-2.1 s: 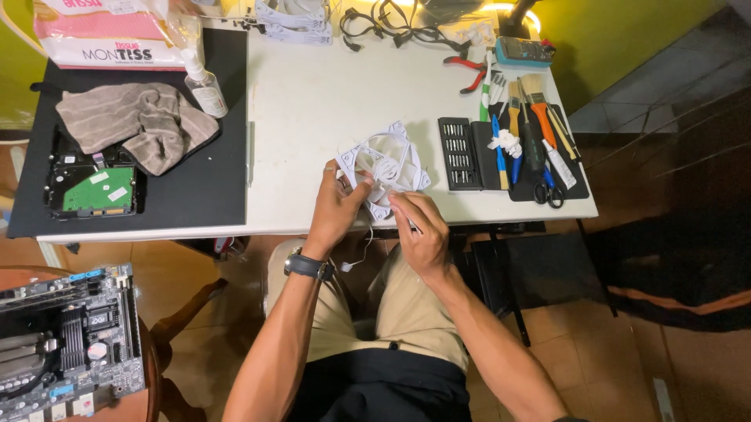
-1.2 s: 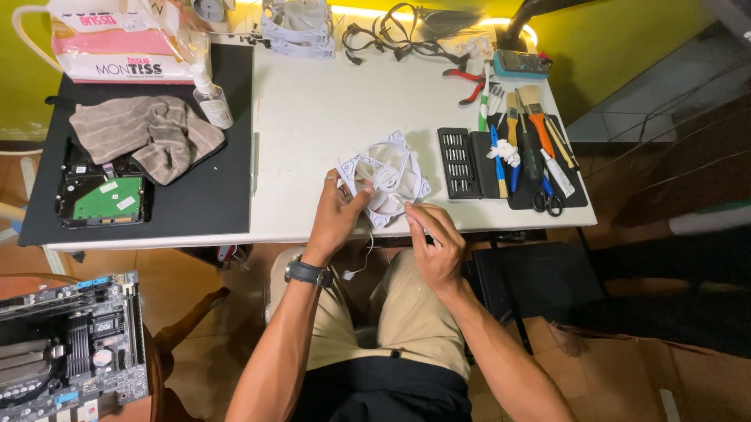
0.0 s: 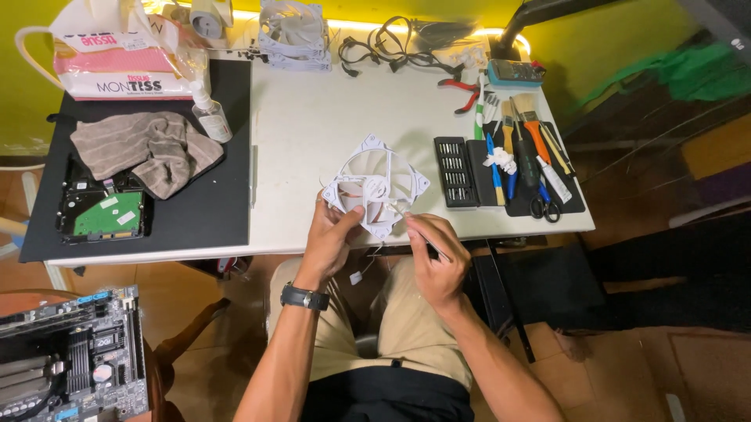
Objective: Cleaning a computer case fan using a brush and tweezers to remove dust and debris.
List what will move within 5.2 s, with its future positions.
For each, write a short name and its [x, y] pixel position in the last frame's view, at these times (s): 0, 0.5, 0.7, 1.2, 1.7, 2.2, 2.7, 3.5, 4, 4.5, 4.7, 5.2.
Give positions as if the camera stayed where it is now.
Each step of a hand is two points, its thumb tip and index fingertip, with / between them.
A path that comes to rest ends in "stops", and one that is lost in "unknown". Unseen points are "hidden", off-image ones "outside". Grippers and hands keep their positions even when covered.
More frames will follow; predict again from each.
white computer case fan: [375, 188] [384, 189] [382, 189] [378, 189] [380, 193] [383, 194] [384, 193] [397, 194] [396, 189] [390, 187] stops
metal tweezers with tissue wad: [418, 231] [427, 229] [427, 225] [406, 234] [414, 229] [416, 231] [411, 232] [425, 242] [430, 233] [428, 227] [433, 220] [441, 216]
left hand: [361, 206]/[342, 182] [359, 198]/[345, 184] [369, 209]/[346, 183] [361, 210]/[338, 181] [364, 204]/[341, 182] [365, 199]/[340, 180] [366, 199]/[341, 177] [375, 202]/[361, 182] [373, 197]/[355, 180] [370, 199]/[351, 182] [366, 195]/[351, 179] [378, 203]/[355, 183]
right hand: [411, 228]/[405, 222] [415, 221]/[408, 217] [419, 217]/[413, 214] [394, 227]/[389, 221] [404, 221]/[397, 216] [408, 224]/[402, 219] [401, 226]/[396, 220] [411, 231]/[408, 226] [420, 226]/[415, 219] [413, 220]/[407, 214] [419, 215]/[413, 210] [427, 212]/[420, 207]

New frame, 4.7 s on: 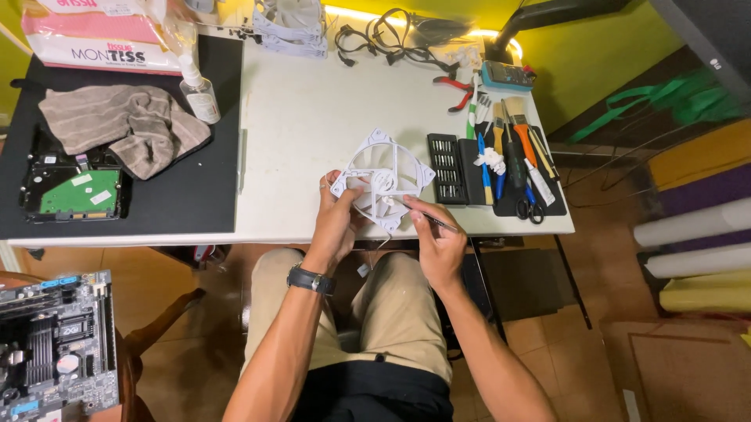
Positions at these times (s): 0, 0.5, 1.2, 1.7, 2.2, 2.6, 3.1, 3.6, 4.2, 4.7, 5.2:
metal tweezers with tissue wad: [427, 216] [435, 212] [417, 222] [428, 222] [412, 226] [422, 227] [404, 233] [409, 232] [418, 228] [417, 221] [416, 218]
left hand: [359, 188]/[343, 171] [370, 196]/[348, 175] [371, 196]/[348, 176] [371, 198]/[347, 176] [370, 199]/[347, 177] [368, 196]/[345, 177] [368, 197]/[344, 177] [368, 198]/[344, 176] [367, 199]/[343, 177] [365, 193]/[345, 177] [362, 200]/[341, 175]
right hand: [414, 210]/[407, 205] [421, 207]/[414, 202] [401, 214]/[397, 208] [418, 216]/[412, 211] [401, 216]/[396, 208] [407, 217]/[402, 209] [391, 220]/[388, 212] [397, 220]/[391, 214] [409, 217]/[403, 212] [404, 213]/[398, 209] [405, 212]/[397, 208]

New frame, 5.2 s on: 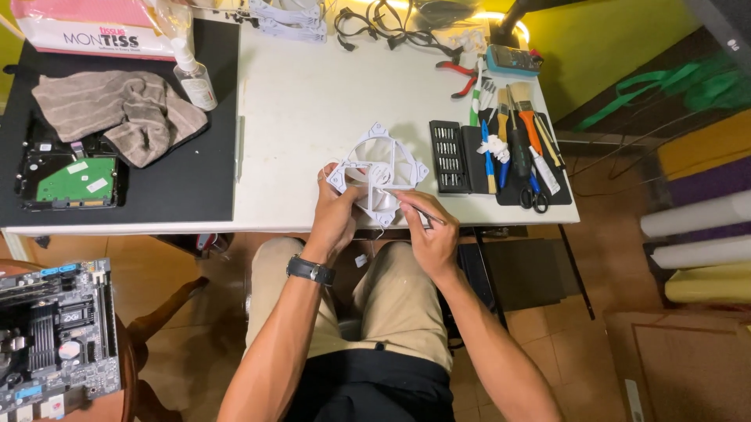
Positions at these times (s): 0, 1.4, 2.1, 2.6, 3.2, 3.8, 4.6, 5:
white computer case fan: [378, 175] [395, 163] [399, 164] [400, 167] [397, 170] stops
metal tweezers with tissue wad: [417, 209] [434, 218] [434, 210] [424, 219] [454, 218] [425, 220] [428, 221] [440, 221]
left hand: [362, 190]/[341, 165] [381, 188]/[360, 154] [387, 181]/[362, 154] [388, 183]/[363, 159] [381, 176]/[364, 157] [385, 185]/[366, 158] [379, 186]/[359, 159] [380, 182]/[362, 157]
right hand: [405, 202]/[397, 198] [419, 203]/[413, 197] [429, 208]/[421, 202] [410, 207]/[405, 201] [437, 206]/[432, 200] [415, 212]/[412, 206] [419, 213]/[413, 209] [427, 210]/[421, 206]

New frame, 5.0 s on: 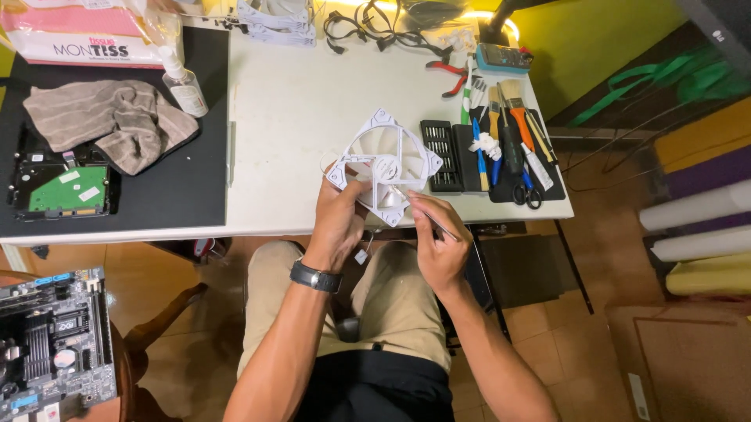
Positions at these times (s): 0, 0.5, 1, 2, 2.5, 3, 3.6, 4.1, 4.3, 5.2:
metal tweezers with tissue wad: [429, 217] [424, 221] [419, 219] [446, 218] [425, 214] [427, 211] [432, 206] [420, 210] [428, 206] [426, 215]
left hand: [370, 180]/[353, 156] [378, 194]/[365, 166] [372, 195]/[356, 162] [370, 179]/[359, 159] [389, 179]/[374, 162] [383, 173]/[361, 164] [389, 179]/[358, 167] [382, 181]/[348, 166] [382, 173]/[357, 164] [367, 189]/[348, 160]
right hand: [416, 206]/[410, 203] [409, 210]/[402, 208] [411, 211]/[401, 204] [434, 209]/[426, 204] [408, 202]/[405, 197] [408, 203]/[407, 195] [417, 202]/[415, 193] [403, 205]/[404, 195] [412, 199]/[410, 193] [410, 208]/[404, 204]

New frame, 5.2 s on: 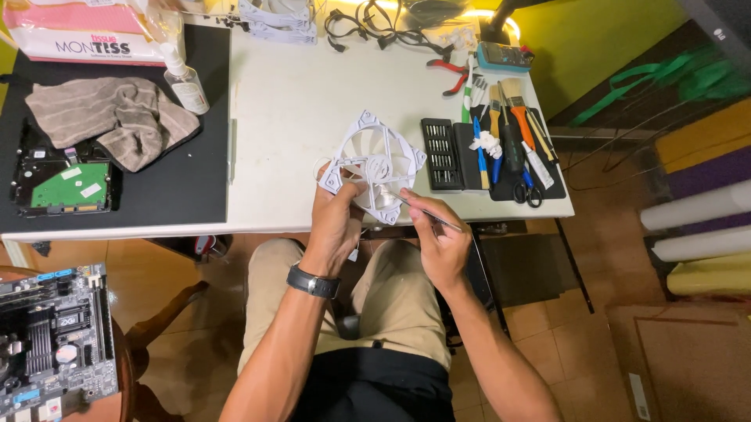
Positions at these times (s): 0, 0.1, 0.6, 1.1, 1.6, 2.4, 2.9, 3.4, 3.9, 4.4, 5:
left hand: [368, 188]/[349, 159] [367, 187]/[350, 162] [372, 197]/[359, 164] [374, 197]/[361, 163] [367, 172]/[353, 160] [369, 196]/[353, 169] [368, 199]/[355, 171] [366, 193]/[351, 167] [365, 193]/[351, 173] [365, 179]/[354, 170] [368, 180]/[355, 172]
right hand: [411, 207]/[405, 202] [408, 207]/[403, 201] [399, 206]/[393, 200] [394, 208]/[391, 204] [420, 202]/[413, 197] [397, 209]/[392, 203] [410, 204]/[402, 200] [404, 210]/[396, 206] [400, 211]/[393, 209] [420, 202]/[413, 201] [397, 212]/[391, 207]

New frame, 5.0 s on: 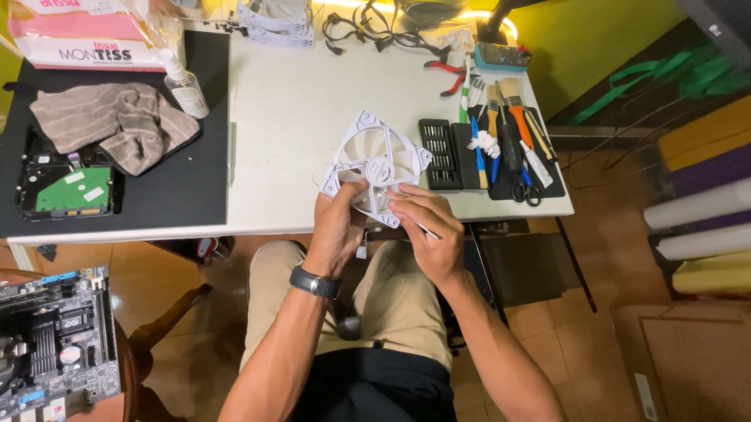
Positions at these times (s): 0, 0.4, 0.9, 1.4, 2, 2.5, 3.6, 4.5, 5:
metal tweezers with tissue wad: [417, 220] [430, 215] [429, 216] [423, 219] [429, 213] [438, 209] [423, 202] [435, 204] [425, 208]
left hand: [366, 180]/[354, 172] [366, 182]/[353, 171] [362, 180]/[351, 171] [366, 188]/[349, 173] [364, 191]/[352, 174] [363, 175]/[351, 165] [379, 185]/[363, 165] [374, 170]/[358, 156] [372, 180]/[349, 159]
right hand: [395, 210]/[388, 206] [411, 204]/[404, 203] [412, 205]/[405, 202] [400, 210]/[396, 206] [411, 205]/[403, 201] [420, 200]/[411, 195] [407, 197]/[404, 190] [415, 195]/[408, 192] [407, 200]/[401, 195]

